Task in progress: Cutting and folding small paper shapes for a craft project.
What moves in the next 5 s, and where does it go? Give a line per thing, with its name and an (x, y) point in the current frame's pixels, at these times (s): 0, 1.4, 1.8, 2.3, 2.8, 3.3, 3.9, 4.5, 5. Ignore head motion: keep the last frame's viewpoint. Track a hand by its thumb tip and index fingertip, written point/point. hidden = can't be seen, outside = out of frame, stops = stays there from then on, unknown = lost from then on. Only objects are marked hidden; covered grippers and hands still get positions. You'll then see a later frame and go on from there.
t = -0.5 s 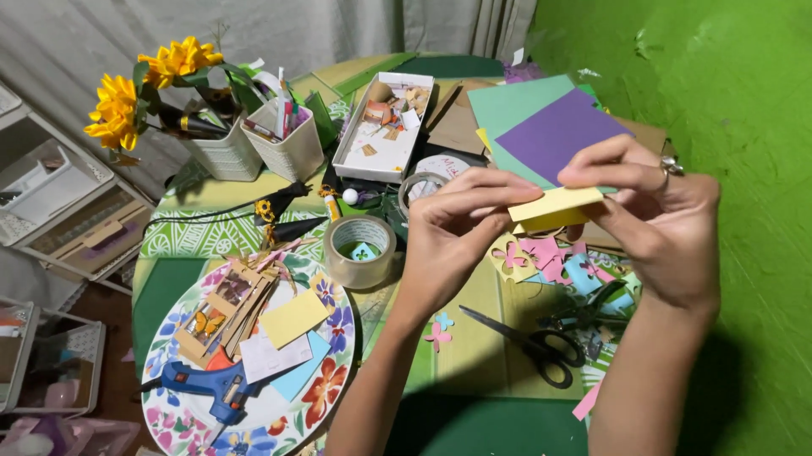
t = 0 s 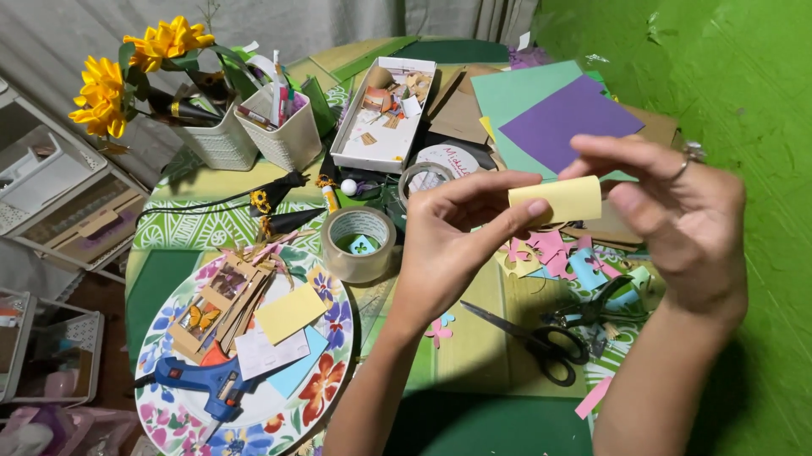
small folded yellow paper: (556, 201) (556, 209) (548, 211) (549, 184) (559, 195) (556, 196) (562, 206) (555, 196) (551, 204)
left hand: (539, 209)/(544, 184) (542, 200)/(549, 205) (541, 201)/(545, 207) (527, 189)/(529, 189) (542, 205)/(547, 204) (537, 204)/(542, 179) (535, 200)/(542, 177) (538, 195)/(547, 202) (545, 202)/(549, 206)
right hand: (616, 197)/(583, 150) (569, 201)/(567, 195) (563, 193)/(569, 196) (567, 199)/(575, 175) (570, 217)/(585, 184) (573, 195)/(571, 179) (589, 198)/(579, 181) (580, 183)/(561, 178) (560, 185)/(556, 194)

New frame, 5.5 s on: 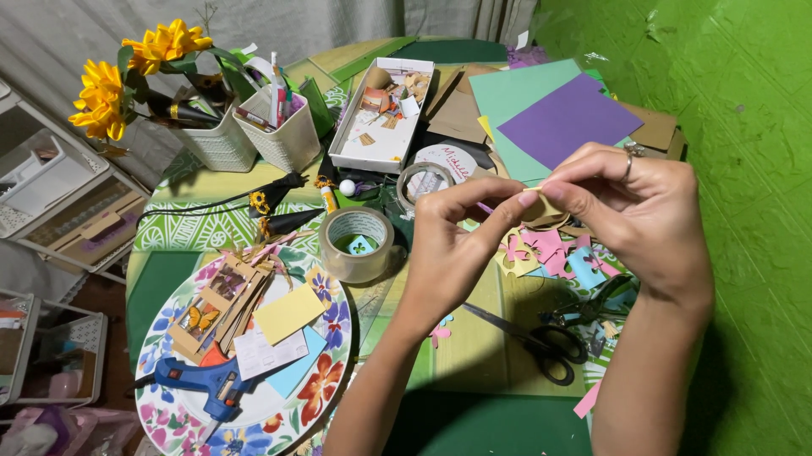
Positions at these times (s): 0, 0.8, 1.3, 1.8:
small folded yellow paper: (540, 203) (536, 199) (547, 182) (548, 183)
right hand: (545, 188)/(546, 191) (539, 187)/(547, 194) (546, 185)/(549, 172) (570, 168)/(575, 156)

